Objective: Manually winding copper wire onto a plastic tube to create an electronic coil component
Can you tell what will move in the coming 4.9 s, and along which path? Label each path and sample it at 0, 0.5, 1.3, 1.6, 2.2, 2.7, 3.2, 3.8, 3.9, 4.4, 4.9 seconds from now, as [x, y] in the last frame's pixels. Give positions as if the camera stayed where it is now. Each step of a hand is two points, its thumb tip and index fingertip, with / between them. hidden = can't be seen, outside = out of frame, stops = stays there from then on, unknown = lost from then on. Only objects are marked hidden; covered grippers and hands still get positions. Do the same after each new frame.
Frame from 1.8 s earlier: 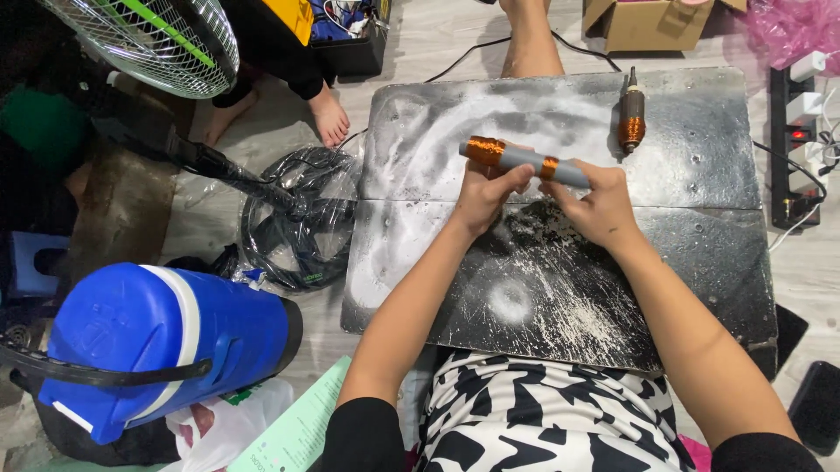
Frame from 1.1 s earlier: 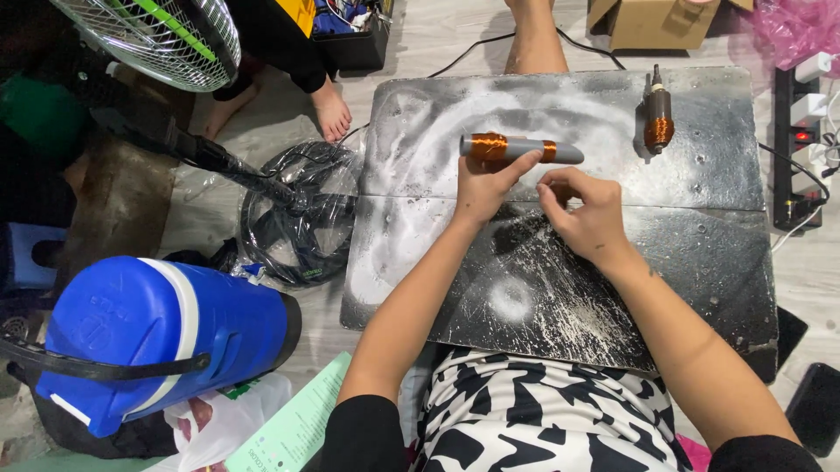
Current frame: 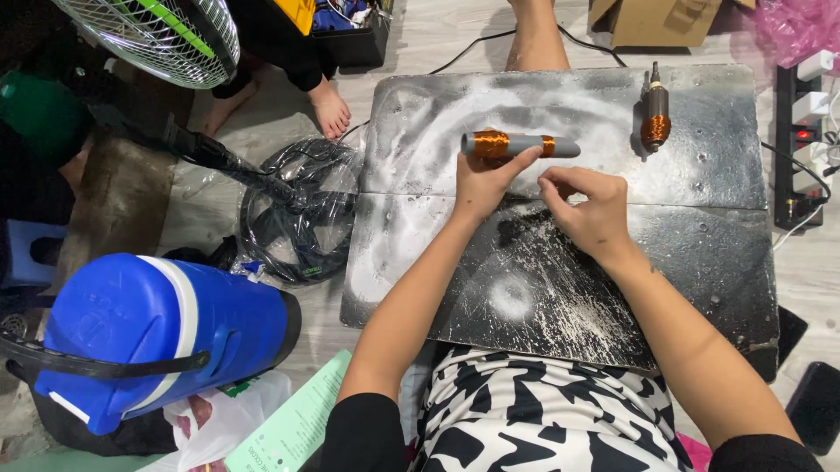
gray plastic tube with copper wire coils: [520, 146] [529, 173] [518, 157] [519, 158] [532, 148] [534, 138] [526, 141] [526, 128] [524, 126] [527, 133] [526, 147]
left hand: [550, 148]/[520, 163] [549, 186]/[535, 173] [547, 153]/[523, 160] [556, 162]/[534, 158] [554, 156]/[556, 162] [541, 152]/[553, 151] [527, 142]/[542, 140] [527, 144]/[537, 129] [524, 143]/[534, 129] [539, 157]/[534, 127] [537, 154]/[524, 142]
right hand: [541, 180]/[539, 179] [569, 158]/[566, 158] [544, 176]/[548, 171] [535, 181]/[556, 176] [525, 181]/[552, 182] [535, 181]/[563, 174] [557, 175]/[556, 172] [563, 172]/[563, 173] [562, 173]/[561, 175] [566, 172]/[566, 173] [550, 172]/[543, 173]

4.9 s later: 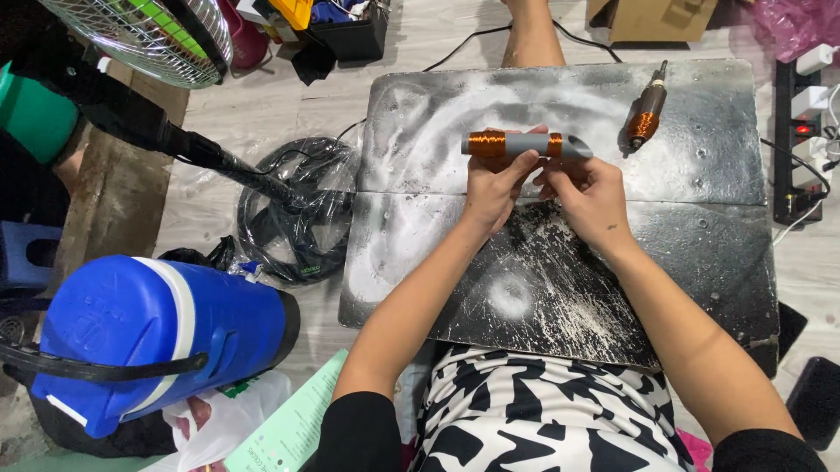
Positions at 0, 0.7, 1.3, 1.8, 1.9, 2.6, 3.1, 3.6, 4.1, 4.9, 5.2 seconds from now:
left hand: [536, 152]/[523, 139] [547, 158]/[528, 136] [524, 151]/[523, 135] [530, 156]/[517, 135] [530, 151]/[513, 134] [539, 175]/[534, 149] [530, 146]/[513, 124] [541, 181]/[538, 154] [538, 150]/[523, 126] [541, 181]/[536, 152] [544, 164]/[532, 135]
right hand: [549, 169]/[542, 171] [554, 166]/[555, 170] [545, 165]/[548, 168] [568, 163]/[567, 165] [554, 172]/[552, 176] [592, 143]/[592, 144] [532, 181]/[534, 180] [589, 144]/[591, 145] [542, 186]/[543, 188] [574, 157]/[573, 159] [552, 173]/[554, 175]

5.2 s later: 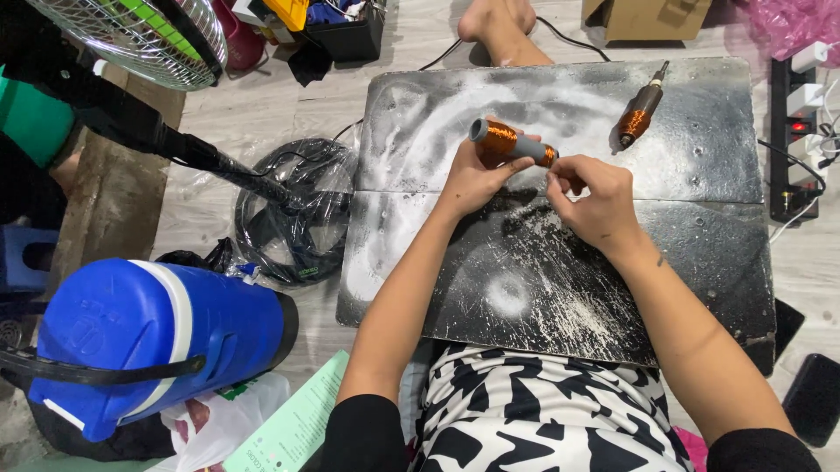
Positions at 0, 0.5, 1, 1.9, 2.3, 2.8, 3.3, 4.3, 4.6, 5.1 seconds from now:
left hand: [540, 163]/[529, 134] [522, 153]/[513, 132] [523, 178]/[523, 153] [533, 144]/[517, 128] [539, 168]/[531, 144] [531, 177]/[528, 150] [528, 165]/[526, 141] [524, 142]/[513, 127] [540, 164]/[531, 143] [539, 163]/[526, 143]
right hand: [548, 172]/[550, 174] [551, 173]/[539, 166] [560, 164]/[564, 167] [545, 171]/[546, 169] [553, 160]/[547, 157] [571, 150]/[572, 150] [559, 161]/[558, 157] [543, 171]/[539, 171] [555, 166]/[550, 161] [563, 161]/[562, 163]

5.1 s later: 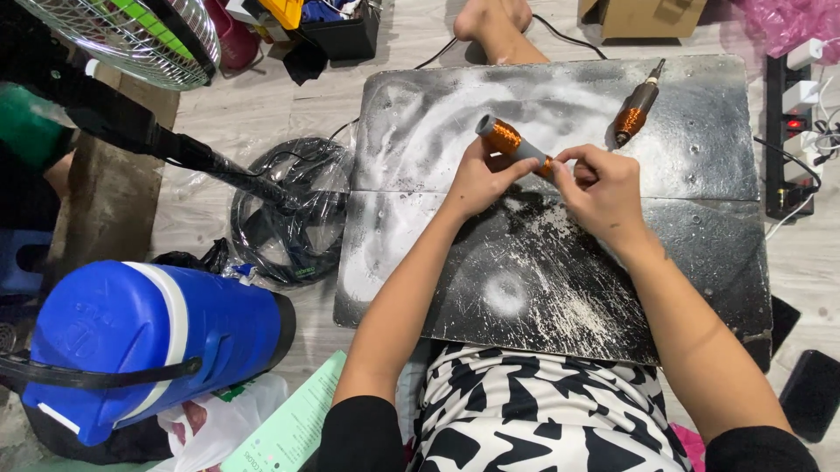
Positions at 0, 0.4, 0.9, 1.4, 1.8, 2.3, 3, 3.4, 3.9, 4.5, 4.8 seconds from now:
gray plastic tube with copper wire coils: [520, 149] [514, 141] [519, 145] [542, 134] [548, 132] [545, 132] [534, 147] [521, 147] [502, 137] stops
left hand: [533, 165]/[521, 145] [526, 148]/[511, 135] [527, 149]/[517, 145] [508, 163]/[517, 137] [460, 156]/[469, 171] [474, 132]/[494, 114] [542, 175]/[532, 112] [544, 157]/[537, 130] [526, 139]/[515, 114] [505, 142]/[504, 127] [501, 141]/[496, 128]
right hand: [557, 162]/[556, 164] [542, 161]/[544, 165] [543, 158]/[579, 111] [561, 146]/[573, 116] [570, 142]/[581, 114] [568, 144]/[577, 114] [554, 155]/[557, 131] [553, 154]/[570, 128] [541, 161]/[545, 156] [528, 175]/[524, 172] [538, 165]/[533, 166]

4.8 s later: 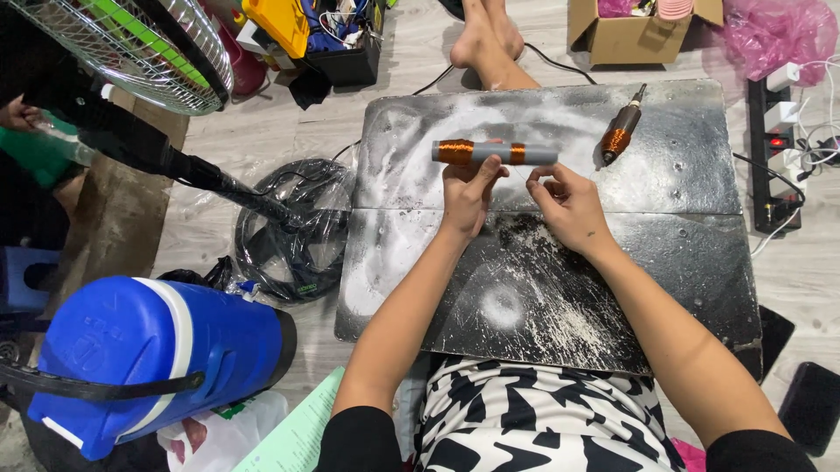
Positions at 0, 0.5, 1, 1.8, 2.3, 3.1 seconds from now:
gray plastic tube with copper wire coils: [495, 153] [478, 142] [504, 167] [506, 154] [510, 168] [516, 158]
left hand: [497, 159]/[493, 148] [482, 147]/[481, 141] [508, 173]/[510, 162] [521, 163]/[511, 150] [517, 169]/[520, 162] [536, 165]/[526, 158]
right hand: [532, 181]/[528, 182] [526, 196]/[518, 196] [545, 181]/[542, 176] [527, 191]/[526, 190] [546, 193]/[538, 176] [545, 178]/[547, 179]

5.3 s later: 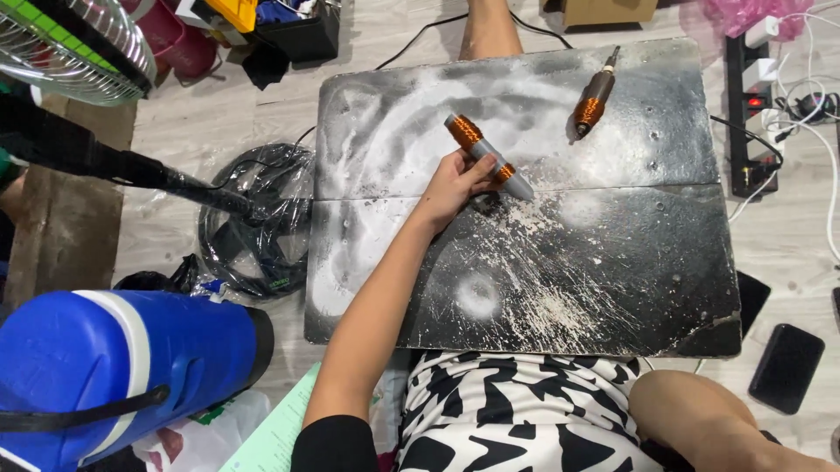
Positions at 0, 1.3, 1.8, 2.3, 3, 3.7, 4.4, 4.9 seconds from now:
gray plastic tube with copper wire coils: [488, 156] [474, 153] [482, 157] [483, 150] [484, 124] [496, 146] [479, 120] [483, 120]
left hand: [494, 153]/[495, 154] [478, 159]/[480, 161] [491, 162]/[490, 156] [496, 162]/[492, 149] [492, 125]/[486, 121] [502, 148]/[505, 143] [496, 127]/[490, 121] [479, 127]/[498, 119]

